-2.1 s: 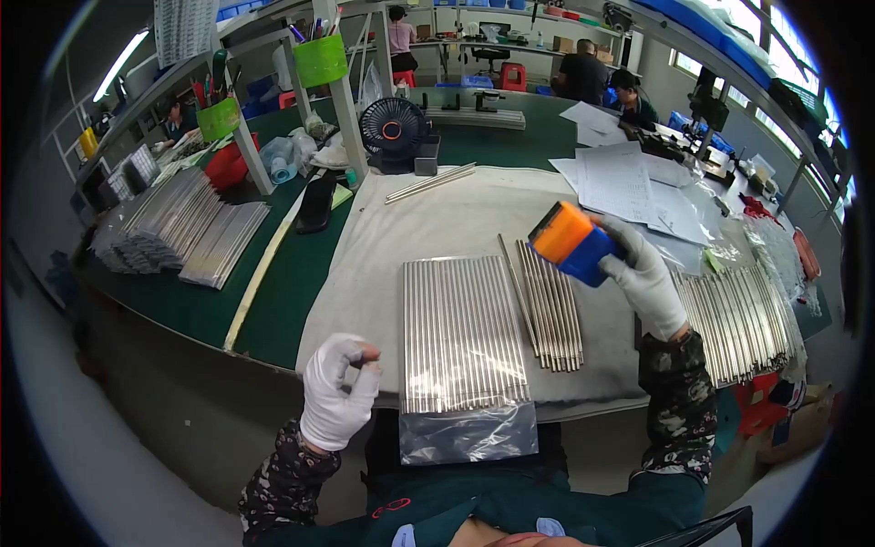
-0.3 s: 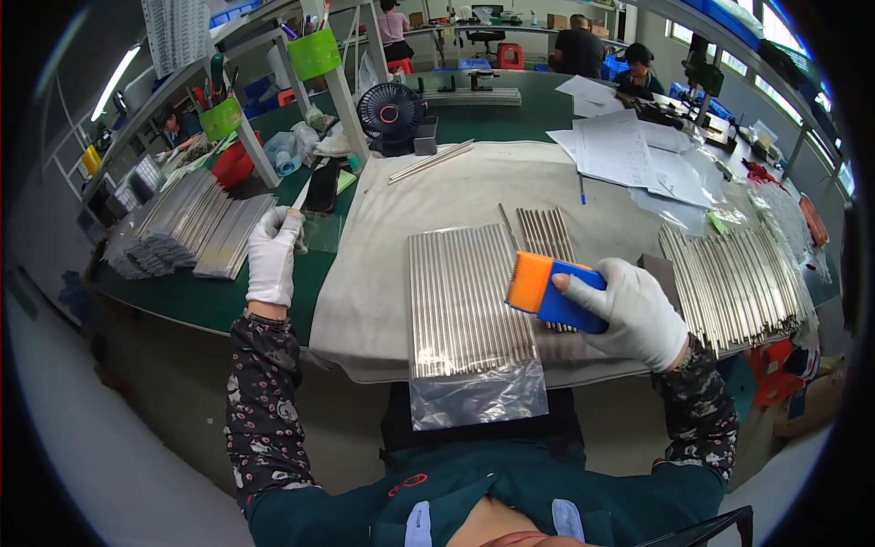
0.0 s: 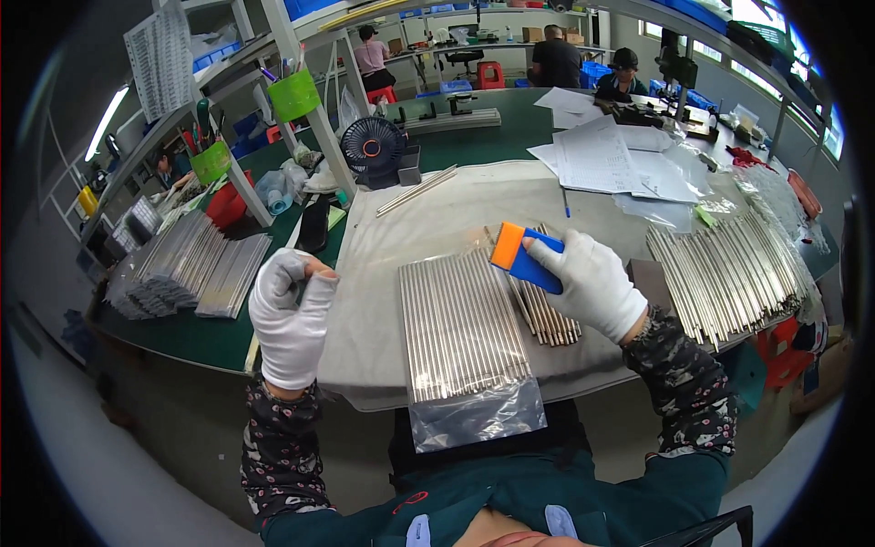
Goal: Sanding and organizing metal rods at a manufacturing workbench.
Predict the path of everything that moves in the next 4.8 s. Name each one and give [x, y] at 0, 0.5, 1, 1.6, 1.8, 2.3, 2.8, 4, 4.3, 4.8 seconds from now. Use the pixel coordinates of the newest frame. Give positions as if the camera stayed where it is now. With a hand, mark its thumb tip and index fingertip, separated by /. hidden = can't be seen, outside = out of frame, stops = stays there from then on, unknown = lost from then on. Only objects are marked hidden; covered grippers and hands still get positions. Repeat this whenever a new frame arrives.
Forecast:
orange and blue tape dispenser: [528, 257] [509, 217] [563, 214] [577, 237] stops
strip of clear tape: hidden [442, 237] [483, 236] [422, 369] [453, 443] [490, 453] [479, 447] [483, 445] [476, 446] [484, 451]
left hand: [330, 269]/[314, 276] [408, 275]/[403, 272] [408, 273]/[428, 251] [327, 370]/[339, 365] [355, 446]/[341, 437] [390, 481]/[413, 468] [383, 473]/[398, 457] [384, 468]/[395, 455] [378, 467]/[391, 450] [391, 491]/[331, 438]
right hand: [544, 285]/[530, 244] [521, 226]/[519, 196] [559, 232]/[568, 196] [554, 341]/[530, 420] [577, 426]/[576, 428] [568, 429]/[577, 428] [564, 418]/[573, 417] [568, 414]/[577, 414] [574, 414]/[581, 412] [637, 359]/[635, 380]

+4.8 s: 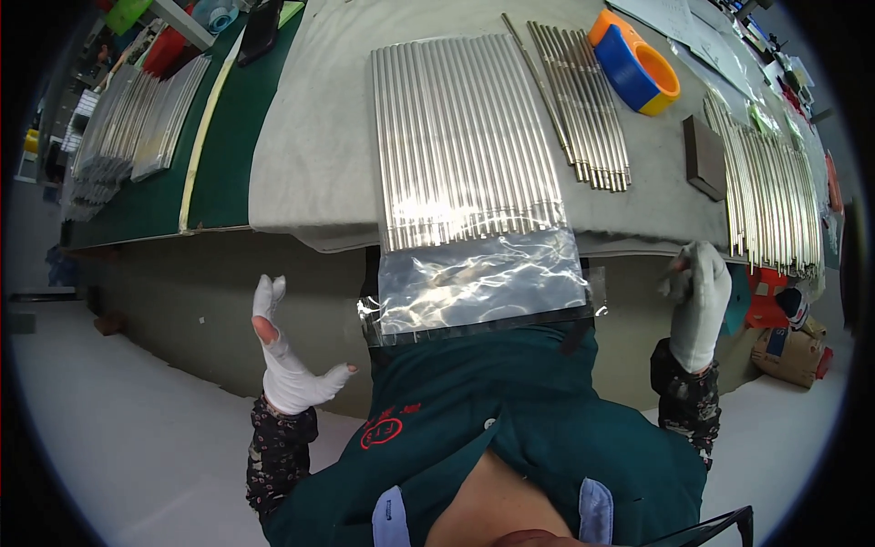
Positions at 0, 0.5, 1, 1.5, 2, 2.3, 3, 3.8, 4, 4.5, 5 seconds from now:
clear plastic bag of metal rods: [468, 156] [465, 157] [470, 192] [468, 190] [465, 183] [471, 196] [472, 194] [448, 205] [451, 204] [450, 198] [455, 211]
strip of clear tape: [483, 323] [480, 326] [474, 372] [470, 281] [467, 283] [481, 287] [478, 277] [441, 293] [443, 289] [446, 285] [463, 290]
left hand: [363, 369]/[274, 319] [388, 304]/[401, 293] [376, 345]/[375, 352] [354, 271]/[335, 282] [346, 273]/[334, 289] [377, 268]/[389, 276] [359, 260]/[399, 260] [382, 297]/[389, 268] [381, 291]/[390, 263] [378, 266]/[411, 240] [403, 291]/[435, 243]
right hand: [689, 249]/[677, 273] [561, 279]/[554, 267] [561, 342]/[565, 330] [583, 257]/[590, 264] [578, 244]/[594, 253] [573, 251]/[586, 256] [566, 250]/[579, 258] [516, 270]/[484, 271] [492, 284]/[462, 280] [540, 265]/[496, 255] [505, 290]/[487, 247]

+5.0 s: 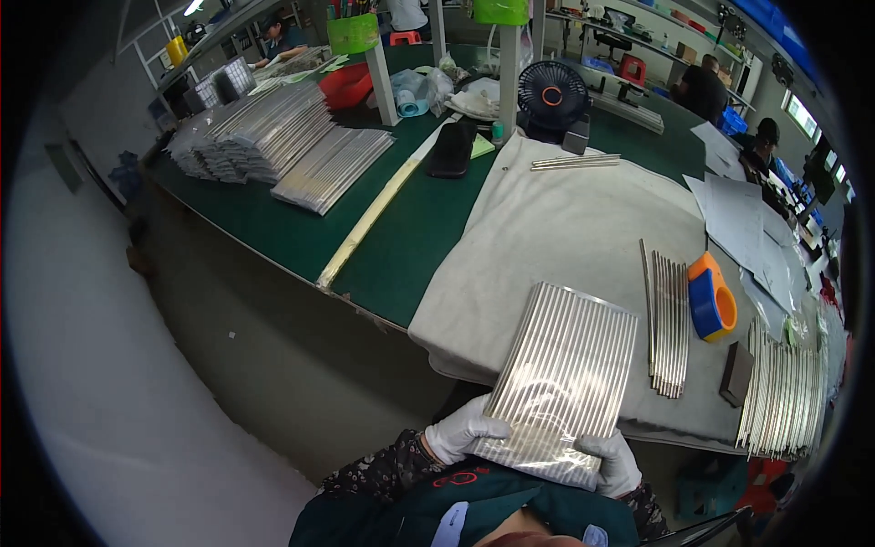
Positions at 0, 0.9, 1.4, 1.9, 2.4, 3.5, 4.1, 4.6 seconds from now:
clear plastic bag of metal rods: [562, 383] [361, 192] [318, 168] [318, 165] [322, 164] [330, 164] stops
left hand: [514, 430]/[533, 400] [318, 235]/[341, 222] [276, 216]/[290, 201] [299, 195]/[287, 199] [296, 190]/[279, 204] [289, 193]/[276, 196] [329, 296]/[312, 291] [444, 332]/[454, 334]
right hand: [577, 447]/[570, 415] [400, 212]/[390, 211] [347, 185]/[343, 188] [344, 180]/[345, 189] [339, 185]/[344, 195] [443, 319]/[399, 304] [525, 419]/[507, 360] [521, 404]/[505, 350]

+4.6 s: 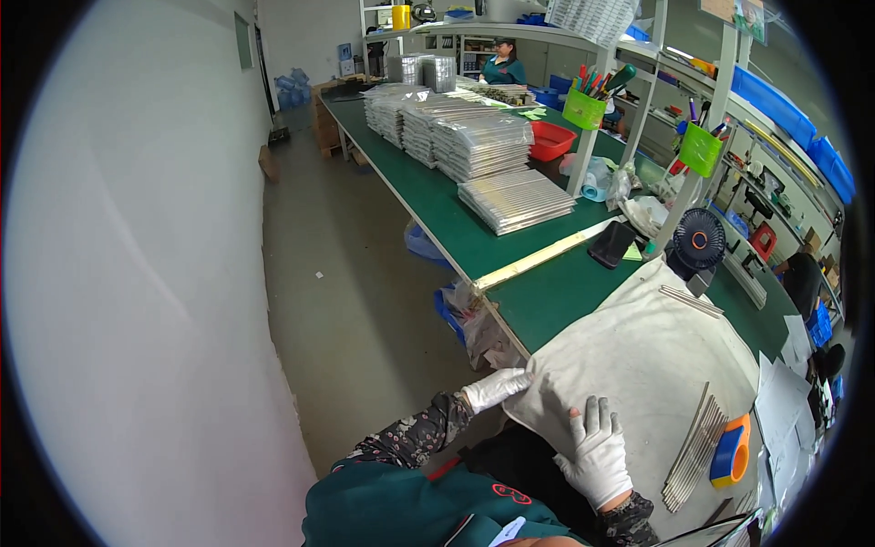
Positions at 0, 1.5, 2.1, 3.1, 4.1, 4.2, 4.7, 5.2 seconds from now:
left hand: [533, 376]/[534, 384] [584, 302]/[571, 295] [619, 270]/[618, 269] [635, 256]/[641, 245] [616, 314]/[608, 281] [616, 314]/[608, 281] [615, 319]/[608, 285] [600, 303]/[598, 274]
right hand: [556, 462]/[574, 411] [558, 465]/[591, 423] [551, 478]/[582, 429] [566, 463]/[574, 436] [567, 472]/[588, 431] [566, 473]/[588, 431] [575, 481]/[603, 441] [707, 481]/[723, 474]

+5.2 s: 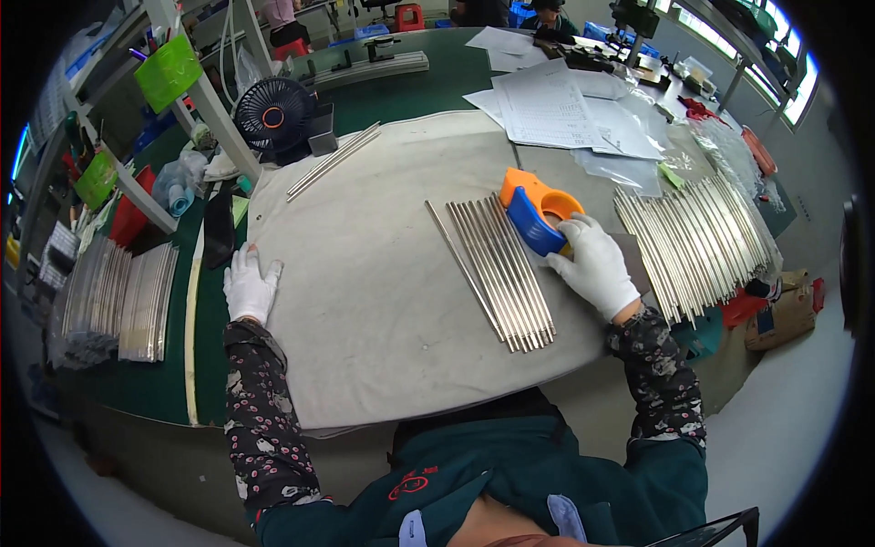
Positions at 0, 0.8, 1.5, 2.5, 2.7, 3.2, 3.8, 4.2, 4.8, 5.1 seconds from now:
orange and blue tape dispenser: [541, 213] [575, 164] [575, 164] [575, 164] [575, 164] [575, 164] [575, 164] [575, 164] [563, 149] [580, 157]
small bunch of metal rods: [498, 272] [488, 273] [420, 296] [312, 301] [289, 315] [224, 340] [207, 346] [215, 356] stops
brown sanding block: [632, 257] [632, 257] [632, 257] [632, 257] [632, 257] [632, 257] [603, 245] [607, 255] [500, 142] [500, 142]
left hand: [277, 268]/[251, 250] [529, 324]/[548, 275] [431, 346]/[415, 278] [335, 314]/[304, 278] [310, 326]/[280, 293] [245, 368]/[221, 337] [278, 381]/[251, 322] [413, 334]/[411, 273] [433, 328]/[425, 281] [432, 330]/[423, 283]
right hand: [555, 254]/[563, 230] [574, 234]/[578, 199] [452, 287]/[479, 282] [394, 292]/[403, 288] [402, 286]/[410, 281] [408, 287]/[411, 282] [579, 251]/[597, 215] [593, 286]/[614, 243] [542, 171]/[571, 158] [581, 189]/[587, 172]

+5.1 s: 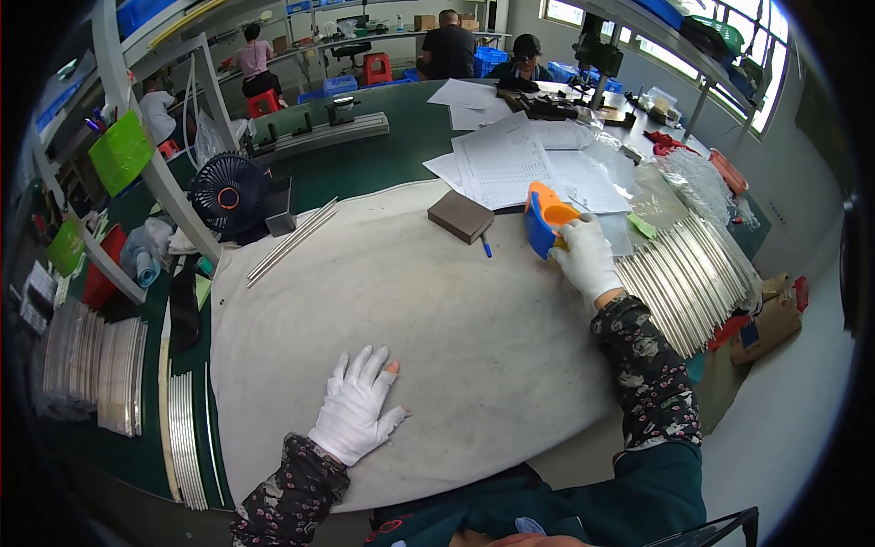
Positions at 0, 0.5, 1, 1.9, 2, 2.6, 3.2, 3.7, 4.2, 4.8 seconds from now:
orange and blue tape dispenser: [550, 222] [544, 176] [413, 246] [412, 218] stops
large bunch of metal rods: [662, 297] [662, 297] [662, 297] [662, 297] [662, 297] [634, 314] [592, 355] [443, 424] [432, 433] [428, 428]
left hand: [403, 414]/[391, 368] [407, 417]/[396, 368] [402, 414]/[393, 366] [388, 412]/[386, 363] [384, 411]/[383, 361] [383, 406]/[382, 357] [467, 407]/[475, 356] [435, 460]/[452, 401] [474, 461]/[493, 402] [458, 513]/[448, 446]
right hand: [552, 254]/[557, 235] [544, 199]/[562, 195] [432, 279]/[427, 253] [608, 303]/[617, 290] [641, 297]/[654, 295] [627, 287]/[652, 297] [577, 327]/[604, 328] [466, 411]/[487, 390] [502, 414]/[501, 361] [492, 524]/[461, 460]

